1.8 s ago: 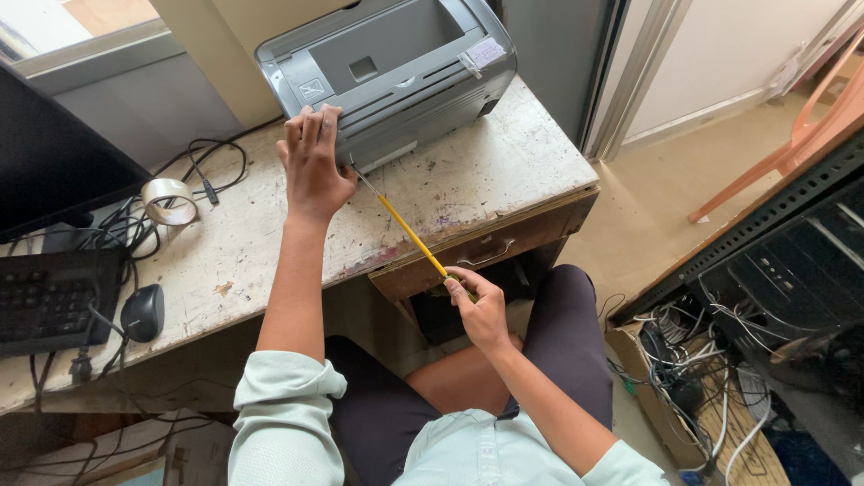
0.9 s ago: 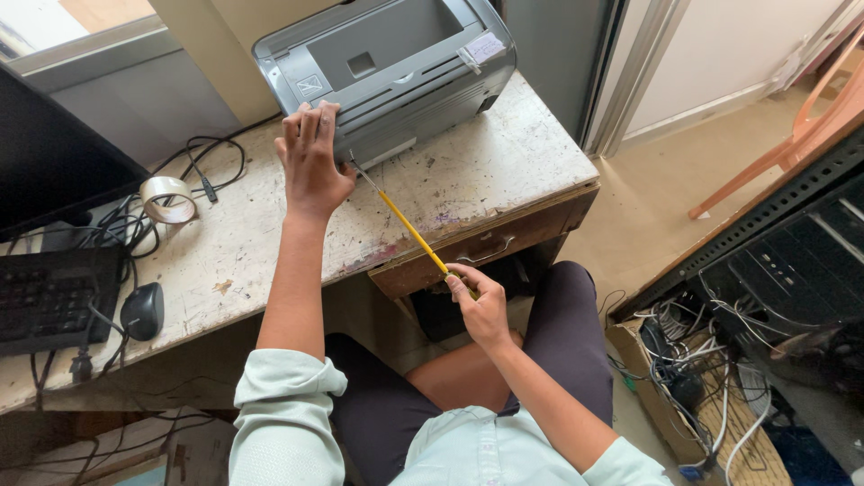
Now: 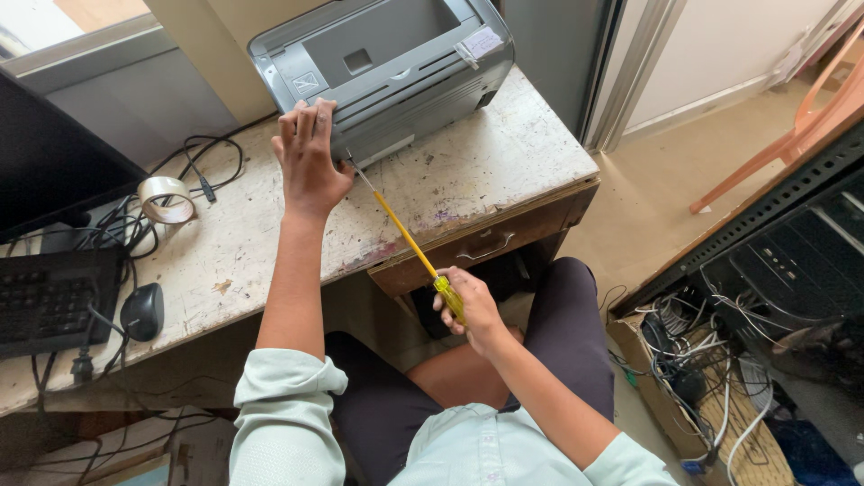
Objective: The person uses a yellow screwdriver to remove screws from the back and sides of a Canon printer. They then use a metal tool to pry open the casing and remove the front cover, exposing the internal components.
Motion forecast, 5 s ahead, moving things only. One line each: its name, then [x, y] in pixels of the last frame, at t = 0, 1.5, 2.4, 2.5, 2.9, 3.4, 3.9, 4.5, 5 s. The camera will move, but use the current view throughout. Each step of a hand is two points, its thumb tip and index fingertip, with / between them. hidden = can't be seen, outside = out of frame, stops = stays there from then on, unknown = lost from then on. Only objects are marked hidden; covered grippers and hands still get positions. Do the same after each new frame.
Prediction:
grey Canon printer: [383, 70] [386, 74] [384, 70] [382, 67] [377, 72] [377, 90] [370, 90] [370, 85] [378, 86]
yellow screwdriver: [412, 243] [465, 219] [484, 163] stops
left hand: [345, 164]/[333, 105] [358, 151]/[339, 109] [387, 69]/[335, 60] [410, 69]/[348, 45] [419, 91]/[351, 83] [392, 117]/[349, 64] [388, 118]/[342, 60] [405, 164]/[349, 109] [406, 175]/[360, 120]
right hand: [442, 275]/[437, 276] [509, 248]/[509, 223] [482, 262]/[484, 255] [476, 267]/[477, 257] [478, 274]/[481, 267] [484, 279]/[486, 272] [480, 277]/[485, 273] [406, 186]/[363, 202] [409, 206]/[361, 212]

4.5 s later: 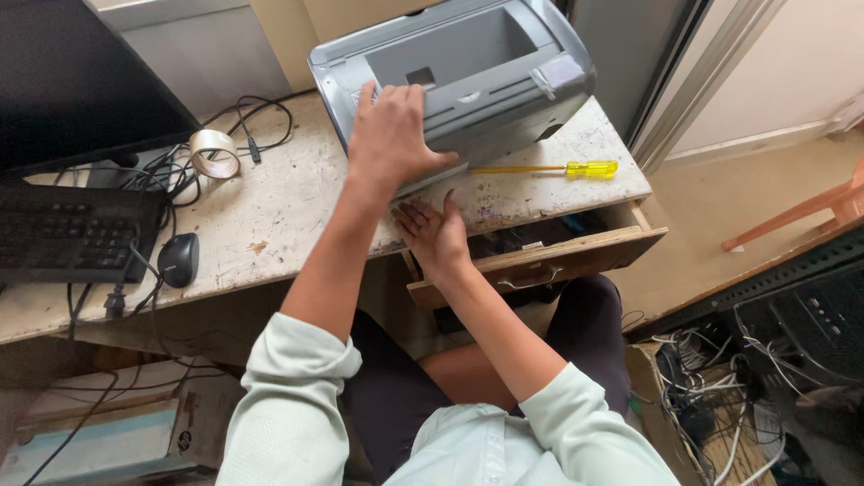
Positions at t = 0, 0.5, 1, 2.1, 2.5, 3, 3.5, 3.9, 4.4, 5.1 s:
grey Canon printer: [452, 84] [460, 85] [459, 99] [447, 94] [444, 101] [402, 104] stops
wooden desk drawer: [535, 259] [535, 259] [535, 259] [535, 259] [535, 259] [535, 259] [535, 259] [504, 265] [522, 284] [532, 289]
left hand: [462, 165]/[416, 103] [461, 176]/[425, 115] [454, 185]/[426, 129] [435, 135]/[404, 79] [442, 122]/[415, 45] [342, 324]/[338, 330] [352, 305]/[347, 307] [428, 280]/[423, 272] [465, 355]/[462, 353] [463, 365]/[470, 354]
right hand: [456, 186]/[409, 195] [452, 206]/[405, 205] [394, 206]/[383, 211] [417, 210]/[410, 200] [405, 236]/[401, 225] [302, 237]/[300, 228] [433, 201]/[435, 197] [503, 255]/[509, 258] [594, 247]/[599, 244] [568, 305]/[565, 304]

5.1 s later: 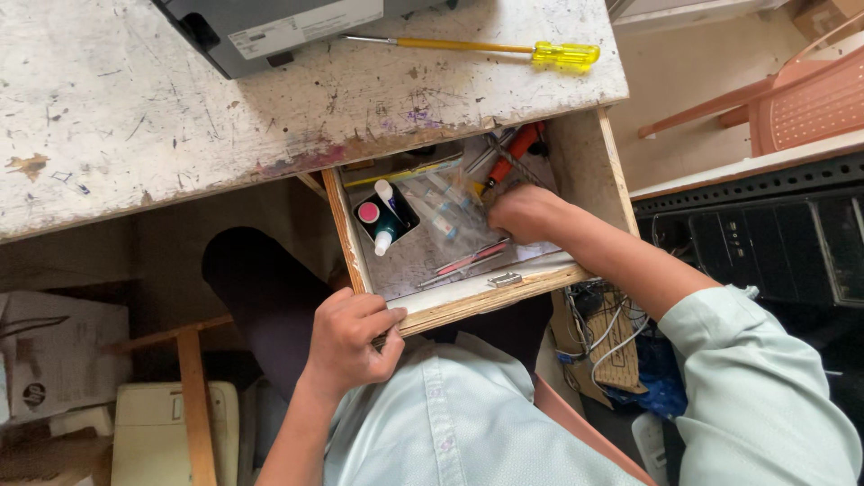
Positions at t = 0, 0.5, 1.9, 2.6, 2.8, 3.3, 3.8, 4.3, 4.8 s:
grey Canon printer: [297, 24] [297, 24] [297, 24] outside outside [244, 9] [244, 30] stops
yellow screwdriver: [483, 47] [483, 47] [530, 101] [555, 21] [546, 17] [539, 2] outside stops
wooden desk drawer: [475, 223] [464, 224] [450, 178] stops
thin metal pry tool: [473, 252] [506, 227] [606, 74] outside outside outside outside outside outside
left hand: [393, 330]/[401, 317] [391, 322]/[396, 314] [335, 134]/[321, 128] outside outside outside outside outside outside
right hand: [510, 233]/[506, 231] [542, 205]/[532, 203] [587, 121]/[594, 108] [545, 45]/[564, 51] [538, 40]/[561, 55] [579, 27]/[562, 39] [507, 19]/outside [460, 19]/[466, 8] [451, 24]/[461, 11]

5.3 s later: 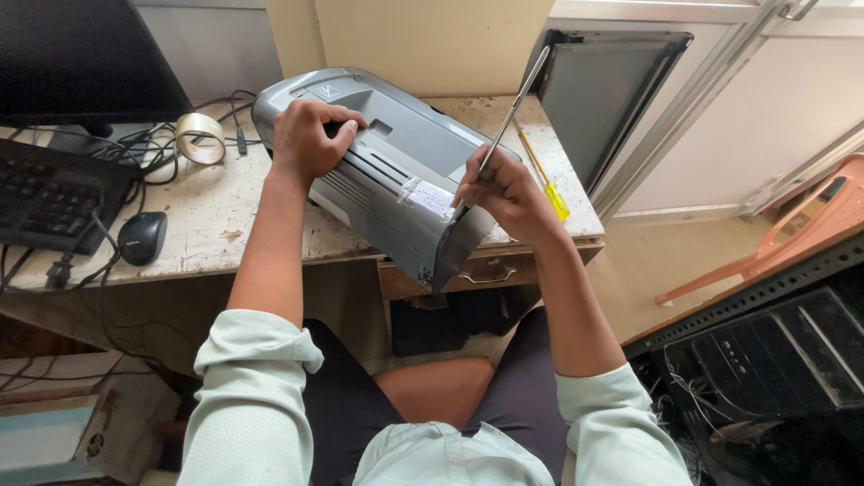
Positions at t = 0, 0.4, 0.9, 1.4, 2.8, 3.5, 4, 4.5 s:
grey Canon printer: [385, 170] [381, 161] [379, 151] [375, 149] stops
thin metal pry tool: [504, 127] [501, 112] [474, 86] [430, 88] [514, 112] [438, 86] [451, 106] [419, 103]
left hand: [353, 124]/[362, 122] [348, 112]/[359, 109] [374, 109]/[381, 102] [418, 165]/[430, 154] [407, 155]/[422, 146] stops
right hand: [465, 191]/[473, 182] [467, 170]/[479, 162] [460, 157]/[468, 151] [437, 159]/[445, 151] [457, 156]/[471, 155] [430, 151]/[437, 140] [436, 164]/[437, 158] [427, 157]/[428, 142]

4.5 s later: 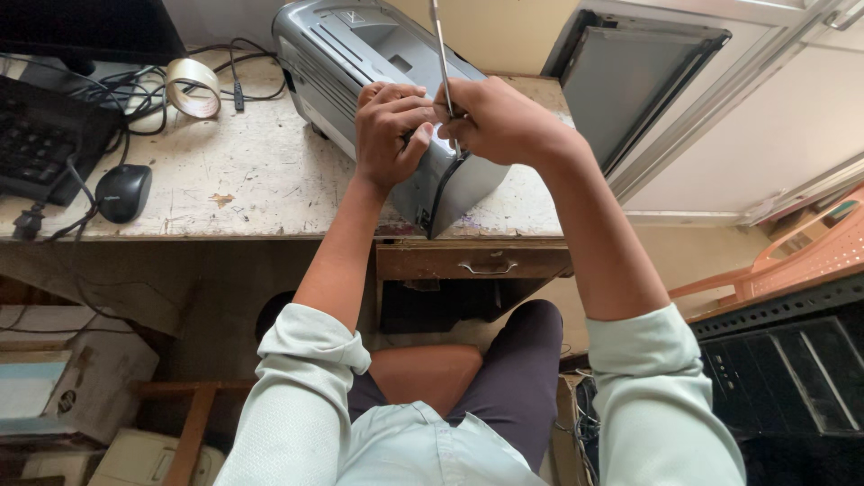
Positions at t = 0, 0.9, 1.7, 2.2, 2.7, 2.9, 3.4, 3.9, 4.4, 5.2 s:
grey Canon printer: [389, 108] [390, 107] [387, 106] [392, 104] [392, 105] [394, 104] [407, 115] [406, 120] [408, 101] [410, 91]
thin metal pry tool: [444, 68] [517, 162] [502, 96] [483, 225] [576, 31] [599, 51] [592, 87] [590, 98] [507, 30] [456, 50]
left hand: [427, 126]/[439, 116] [421, 123]/[440, 115] [420, 125]/[438, 115] [424, 120]/[442, 114] [425, 123]/[441, 115] [426, 122]/[442, 115] [411, 16]/outside outside outside outside
right hand: [446, 129]/[448, 113] [466, 162]/[463, 155] [458, 150]/[463, 144] [465, 180]/[460, 180] [520, 76]/[531, 65] [538, 88]/[549, 79] [554, 94]/[554, 99] [570, 98]/[564, 102] [482, 74]/[484, 75] [475, 96]/[480, 91]

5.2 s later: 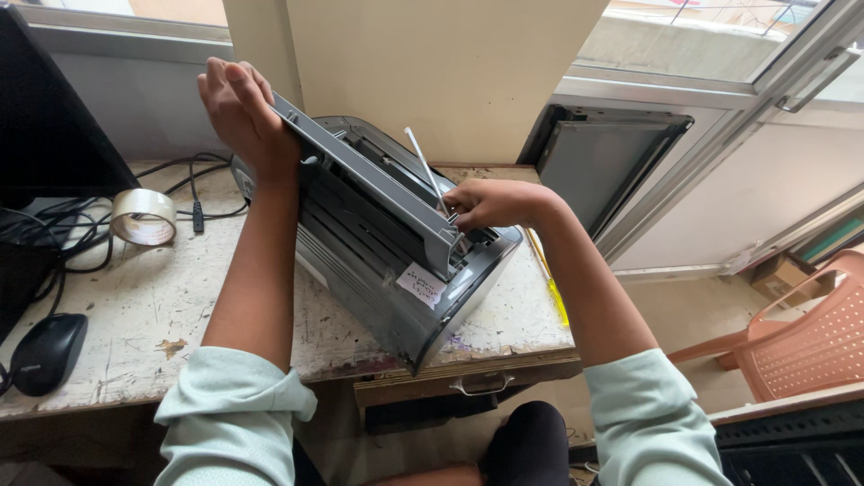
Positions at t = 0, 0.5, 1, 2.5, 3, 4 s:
grey Canon printer: [381, 240] [377, 240] [385, 235] [385, 272] [399, 270] [403, 270]
thin metal pry tool: [432, 181] [498, 160] [441, 177] [559, 448] [612, 424] [532, 410]
left hand: [228, 69]/[266, 107] [219, 67]/[260, 110] [221, 67]/[262, 106] [444, 304]/[447, 234] [517, 349]/[499, 258] [553, 324]/[509, 240]
right hand: [455, 227]/[461, 221] [474, 215]/[477, 214] [455, 222]/[460, 221] [488, 403]/[485, 397] [552, 386]/[564, 385] [530, 350]/[537, 362]

